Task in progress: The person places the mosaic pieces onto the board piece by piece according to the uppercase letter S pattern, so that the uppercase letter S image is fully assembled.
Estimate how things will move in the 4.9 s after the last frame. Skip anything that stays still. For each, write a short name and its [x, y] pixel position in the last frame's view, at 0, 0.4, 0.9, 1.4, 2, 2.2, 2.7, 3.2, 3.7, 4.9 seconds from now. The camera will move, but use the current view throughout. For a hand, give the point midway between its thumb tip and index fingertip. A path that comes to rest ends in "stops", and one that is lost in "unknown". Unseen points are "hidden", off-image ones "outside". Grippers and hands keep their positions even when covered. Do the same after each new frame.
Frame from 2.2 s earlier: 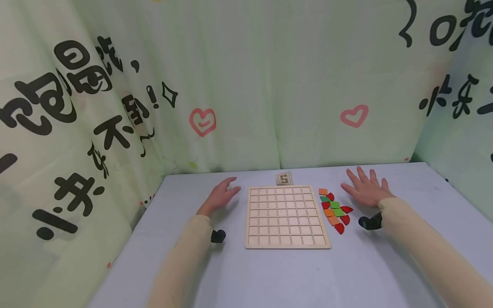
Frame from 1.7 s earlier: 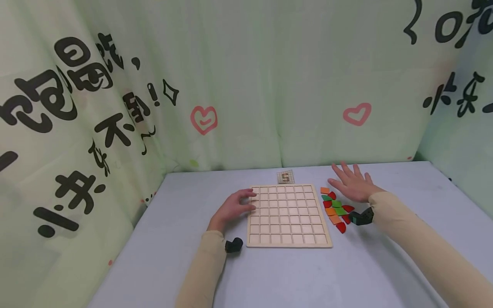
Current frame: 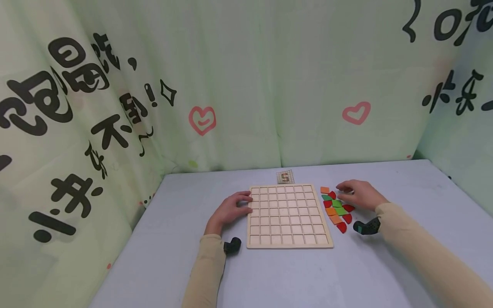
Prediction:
red quarter-circle mosaic piece: [332, 195] [332, 195] [334, 192] [333, 191] [334, 191] [334, 190] [327, 183] [313, 185] [302, 188] [291, 194]
right hand: [340, 192] [336, 193] [337, 193] [336, 192] [336, 192] [336, 191] [329, 184] [316, 186] [306, 189] [294, 194]

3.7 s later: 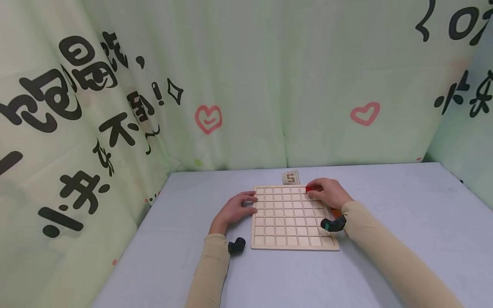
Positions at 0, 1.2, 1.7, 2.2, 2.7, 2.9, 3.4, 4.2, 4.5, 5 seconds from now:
red quarter-circle mosaic piece: [308, 189] [296, 195] stops
right hand: [312, 190] [300, 195] [299, 195] [299, 195] [300, 193] [306, 189] [329, 184] [334, 189] stops

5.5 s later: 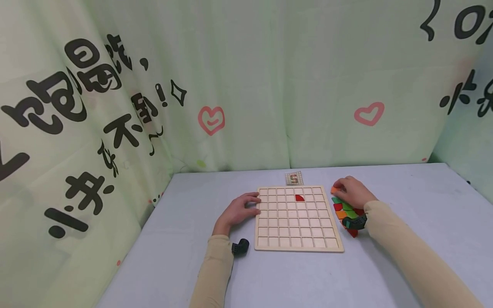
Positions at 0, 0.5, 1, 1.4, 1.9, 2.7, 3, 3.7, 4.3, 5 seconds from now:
orange square mosaic piece: [334, 190] [314, 190] [298, 193] [292, 196] stops
right hand: [337, 189] [317, 189] [301, 192] [295, 194] [294, 195] [294, 196] [298, 185] [336, 177] [344, 186] [354, 201]

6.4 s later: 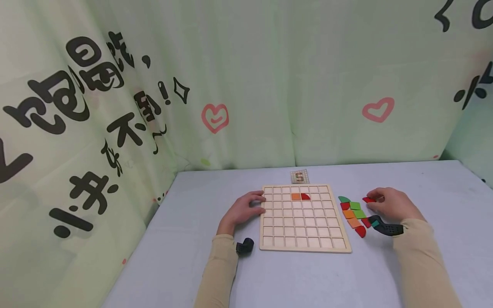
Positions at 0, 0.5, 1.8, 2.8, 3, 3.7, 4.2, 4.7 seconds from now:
red quarter-circle mosaic piece: [369, 199] [366, 196] [333, 189] [293, 195] [290, 195] [286, 197] stops
right hand: [371, 201] [368, 197] [335, 189] [296, 194] [293, 194] [290, 195] stops

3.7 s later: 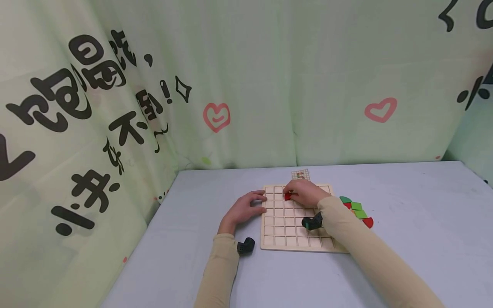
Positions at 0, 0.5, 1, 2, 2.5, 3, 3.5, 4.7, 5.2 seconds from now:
right hand: [292, 194] [290, 196] [291, 197] [292, 196] [291, 197] [293, 196] [294, 193] [356, 183] [357, 196]

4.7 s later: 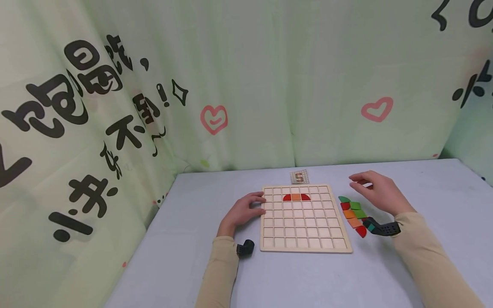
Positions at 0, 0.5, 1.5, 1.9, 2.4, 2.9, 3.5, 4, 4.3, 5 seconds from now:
light green square mosaic piece: [355, 205] [355, 205] [355, 205] [355, 204] [355, 203] [356, 200] [355, 196] [338, 193] [327, 193] [300, 198]
right hand: [353, 182] [355, 195] [359, 203] [359, 205] [358, 203] [357, 202] [356, 196] [339, 195] [329, 193] [303, 197]

